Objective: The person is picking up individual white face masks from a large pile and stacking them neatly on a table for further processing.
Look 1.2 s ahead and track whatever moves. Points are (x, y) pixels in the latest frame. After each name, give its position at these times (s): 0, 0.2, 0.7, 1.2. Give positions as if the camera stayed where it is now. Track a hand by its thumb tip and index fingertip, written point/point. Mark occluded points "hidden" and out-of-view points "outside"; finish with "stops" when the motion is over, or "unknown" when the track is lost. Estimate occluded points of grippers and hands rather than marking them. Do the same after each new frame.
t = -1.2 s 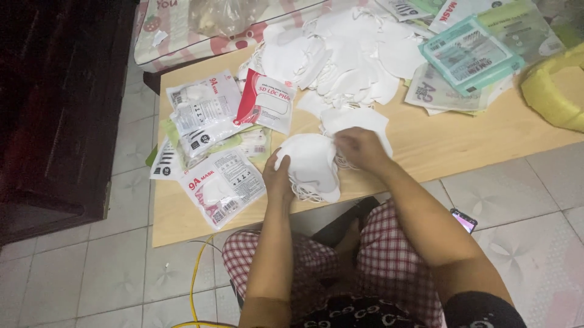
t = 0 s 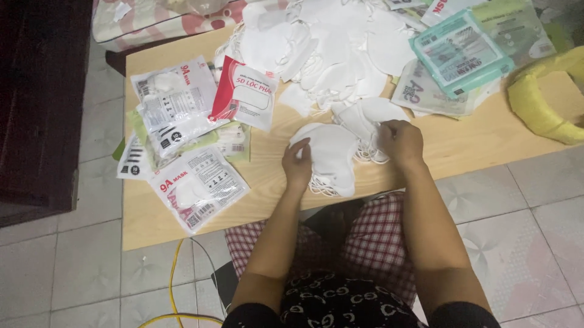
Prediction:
white face mask: (380, 116) (373, 117) (383, 106) (314, 148)
left hand: (308, 147)/(309, 139) (294, 148)/(295, 140) (299, 143)/(296, 135) (298, 140)/(295, 133)
right hand: (386, 129)/(384, 125) (388, 117)/(386, 114) (388, 118)/(391, 114) (314, 157)/(313, 147)

